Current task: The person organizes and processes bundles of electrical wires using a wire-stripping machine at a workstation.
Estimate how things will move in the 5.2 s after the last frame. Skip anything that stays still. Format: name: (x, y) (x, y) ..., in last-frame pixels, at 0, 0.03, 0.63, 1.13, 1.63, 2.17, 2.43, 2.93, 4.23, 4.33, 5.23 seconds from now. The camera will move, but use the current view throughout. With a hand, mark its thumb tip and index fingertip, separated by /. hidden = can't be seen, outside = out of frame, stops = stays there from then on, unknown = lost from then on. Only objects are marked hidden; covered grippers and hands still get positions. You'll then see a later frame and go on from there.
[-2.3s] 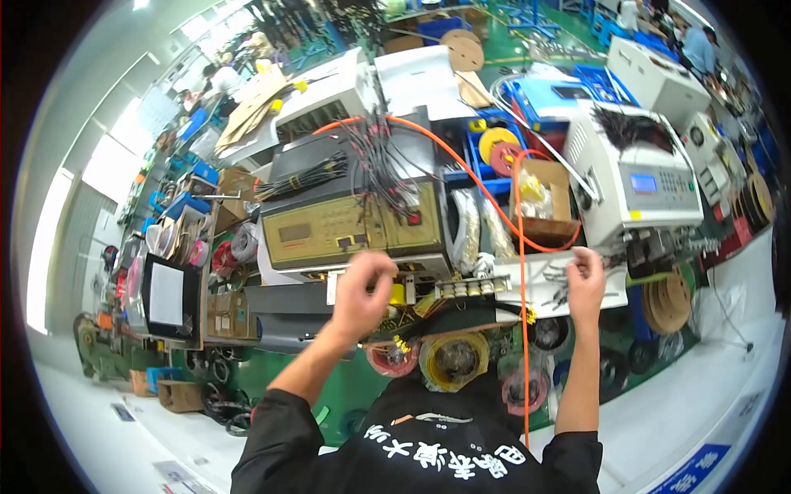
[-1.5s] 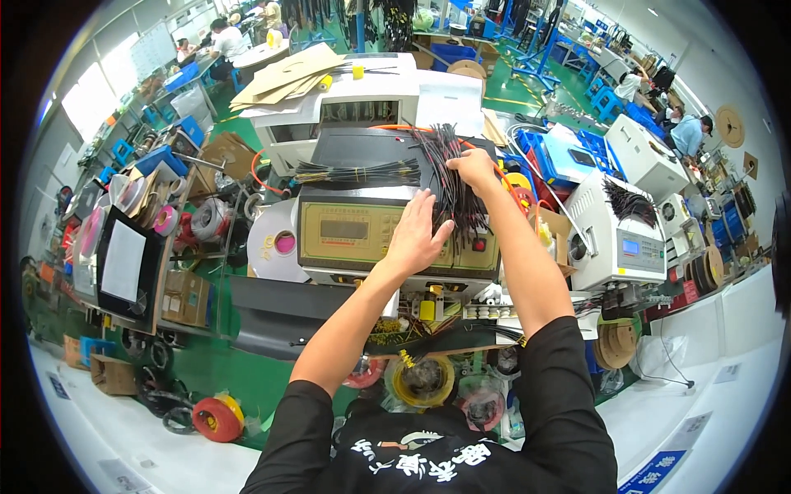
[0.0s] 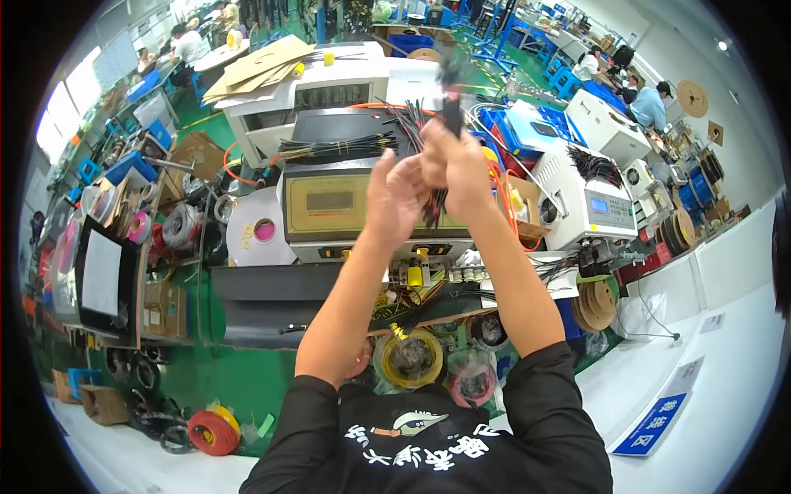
large bundle of black and red wires: (447, 138) (434, 145) (313, 241) (326, 245) (353, 222) (344, 210) (351, 231) (370, 239) (362, 230) (365, 230) (391, 242)
thin bunch of black and red wires: hidden hidden (426, 168) (446, 136) (468, 107) (402, 212) (413, 226) (407, 244) hidden hidden hidden
left hand: (398, 157)/(433, 160) (392, 157)/(432, 160) (318, 215)/(321, 245) (343, 230)/(344, 244) (367, 199)/(384, 193) (356, 184)/(381, 168) (355, 202)/(378, 193) (390, 223)/(415, 215) (351, 201)/(361, 193) (353, 203)/(363, 194) (418, 248)/(428, 257)
right hand: (435, 128)/(428, 133) (422, 143)/(419, 151) (410, 149)/(429, 141) (432, 117)/(432, 125) (459, 85)/(457, 95) (403, 219)/(401, 231) (412, 222)/(404, 236) (403, 236)/(397, 249) (422, 268)/(415, 272) (420, 264)/(418, 266) (451, 256)/(430, 252)

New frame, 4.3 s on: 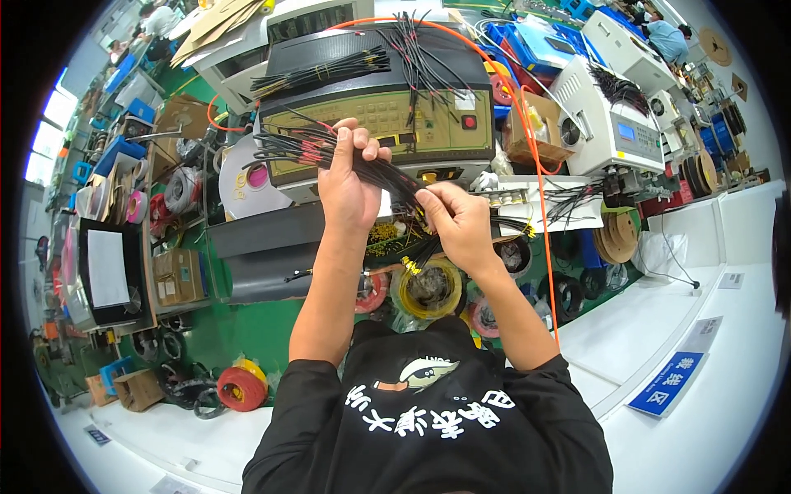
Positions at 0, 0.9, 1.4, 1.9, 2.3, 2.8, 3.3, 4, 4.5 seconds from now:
large bundle of black and red wires: (353, 161) (390, 172) (409, 200) (408, 207) (410, 208) (412, 206) (398, 205) (403, 205) (402, 200)
left hand: (338, 130)/(351, 118) (423, 176)/(436, 186) (433, 238)/(440, 254) (433, 236)/(439, 253) (434, 236)/(442, 251) (437, 231)/(445, 240) (423, 213)/(443, 227) (433, 213)/(443, 219) (424, 221)/(434, 229)
right hand: (428, 195)/(426, 196) (464, 184)/(440, 179) (454, 144)/(429, 130) (448, 146)/(446, 128) (466, 130)/(467, 116) (439, 176)/(443, 171) (453, 168)/(448, 165) (469, 158)/(462, 155) (549, 58)/(541, 51)

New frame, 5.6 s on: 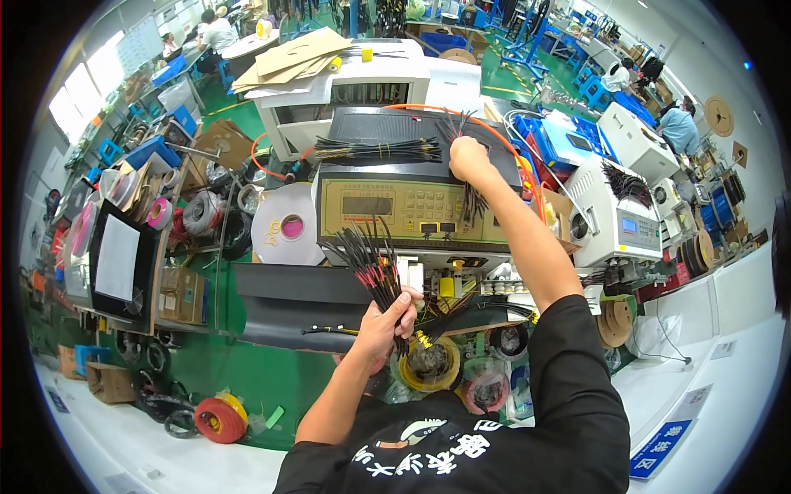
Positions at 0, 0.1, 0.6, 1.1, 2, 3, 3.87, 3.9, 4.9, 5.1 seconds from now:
large bundle of black and red wires: (384, 287) (381, 287) (387, 284) (395, 237) (417, 228) (342, 345) (366, 347) (366, 342) (443, 313) (445, 321)
loose bunch of black and red wires: (465, 161) (461, 159) (485, 132) (488, 149) hidden hidden hidden hidden hidden hidden
left hand: (405, 295)/(419, 299) (404, 295)/(418, 300) (407, 282)/(421, 280) (406, 218)/(418, 213) (426, 221)/(434, 214) (348, 359)/(348, 373) (378, 380)/(380, 383) (376, 376)/(379, 381) (445, 335)/(458, 336) (449, 335)/(461, 336)
right hand: (457, 159)/(458, 157) (455, 160)/(456, 157) (479, 112)/(473, 110) (482, 118)/(471, 118) (426, 204)/(428, 197) (424, 380)/(422, 379) (410, 349)/(409, 351) (421, 352)/(420, 353) (616, 270)/(613, 268) (591, 233)/(591, 233)

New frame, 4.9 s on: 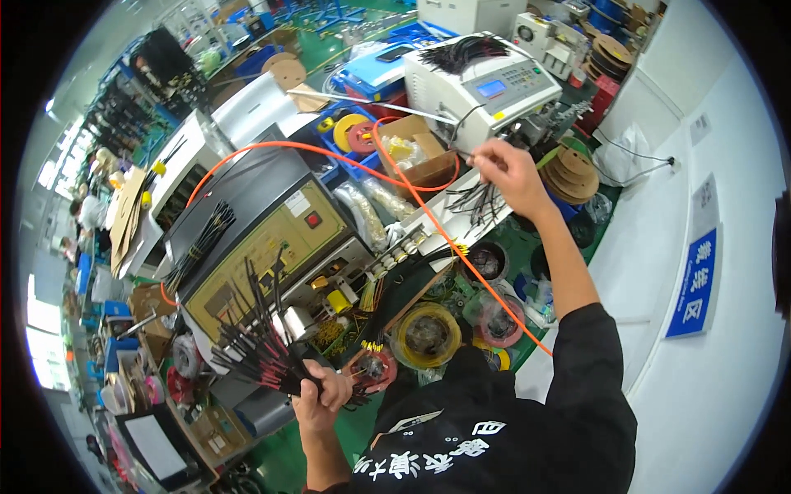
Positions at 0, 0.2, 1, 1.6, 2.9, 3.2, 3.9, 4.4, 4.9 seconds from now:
large bundle of black and red wires: (287, 368) (296, 373) (260, 309) (282, 310) (324, 288) (363, 291) (394, 266) (429, 249) (487, 176)
left hand: (301, 385)/(321, 374) (306, 382)/(326, 371) (252, 306)/(244, 285) (305, 306)/(292, 288) (355, 285)/(348, 269) (393, 313)/(393, 310) (410, 351)/(406, 347) (436, 323)/(428, 328) (416, 244)/(408, 212)
right hand: (480, 163)/(478, 161) (438, 139)/(440, 138) (333, 286)/(302, 305) (350, 290)/(338, 299) (390, 282)/(366, 288) (400, 309)/(372, 287) (371, 287)/(359, 277) (411, 270)/(406, 249) (486, 166)/(483, 179)

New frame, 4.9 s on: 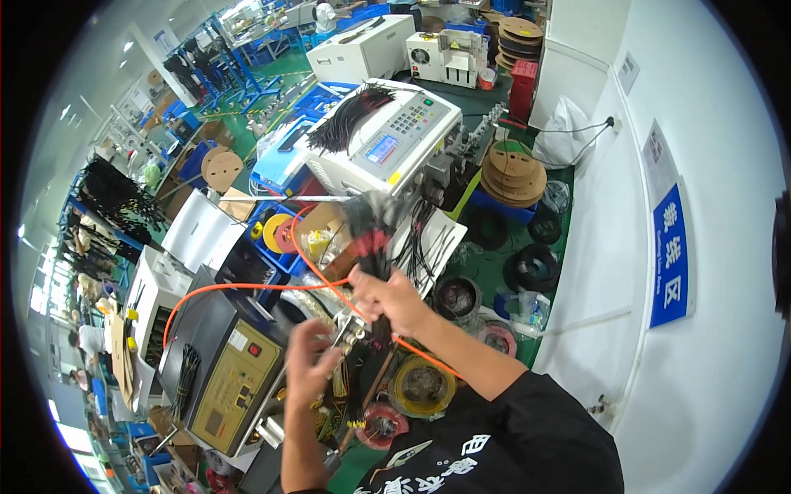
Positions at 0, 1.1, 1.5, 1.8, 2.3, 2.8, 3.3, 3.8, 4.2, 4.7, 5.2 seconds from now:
large bundle of black and red wires: (374, 269) (402, 163) (398, 125) (369, 107) (366, 112) (357, 114) stops
few black wires: hidden hidden hidden hidden hidden hidden hidden (414, 98) (381, 64) (319, 89) (262, 198)
left hand: (335, 351)/(319, 325) (233, 326)/(234, 325) (236, 326)/(235, 325) (238, 330)/(236, 326) (241, 328)/(238, 324) (239, 328)/(237, 325) (238, 333)/(236, 329) (239, 334)/(236, 332) (238, 333)/(235, 331) (239, 323)/(236, 319) (279, 312)/(282, 293)
right hand: (357, 273)/(363, 283) (396, 156)/(399, 164) (394, 122)/(392, 131) (368, 99)/(367, 105) (364, 107)/(374, 112) (360, 115)/(364, 120) (411, 82)/(410, 79) (418, 90)/(418, 88) (398, 65)/(392, 67) (357, 76)/(336, 90) (312, 151)/(291, 176)

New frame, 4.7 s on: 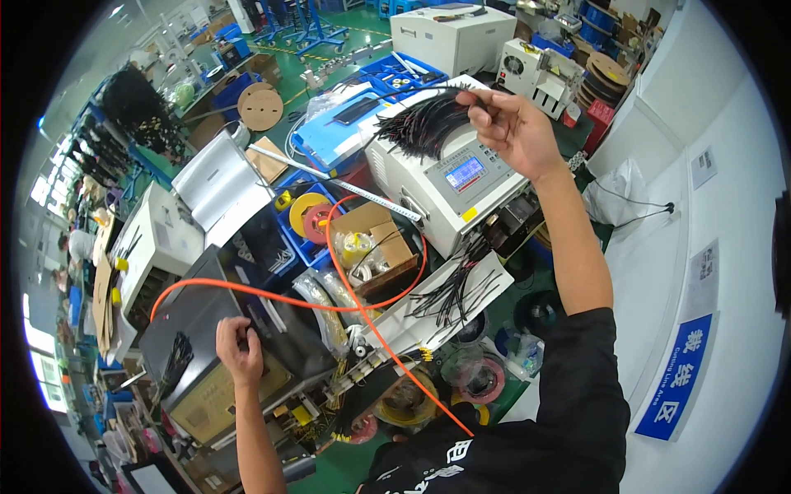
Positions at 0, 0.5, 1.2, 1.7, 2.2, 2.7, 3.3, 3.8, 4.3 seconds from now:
few black wires: (445, 89) (336, 244) (329, 385) (320, 403) (334, 400) (316, 388) (331, 378) (362, 362) (483, 131)
left hand: (250, 332)/(248, 327) (316, 367)/(323, 342) (282, 405)/(288, 371) (258, 407)/(263, 377) (257, 400)/(262, 372) (265, 394)/(267, 367) (306, 382)/(323, 358) (344, 361)/(363, 344) (248, 316)/(249, 310)
right hand: (503, 98)/(466, 99) (453, 229)/(400, 243) (427, 385)/(411, 374) (428, 410)/(412, 387) (459, 384)/(413, 385) (423, 400)/(405, 371) (400, 395)/(389, 373) (392, 371)/(387, 370) (502, 138)/(497, 133)

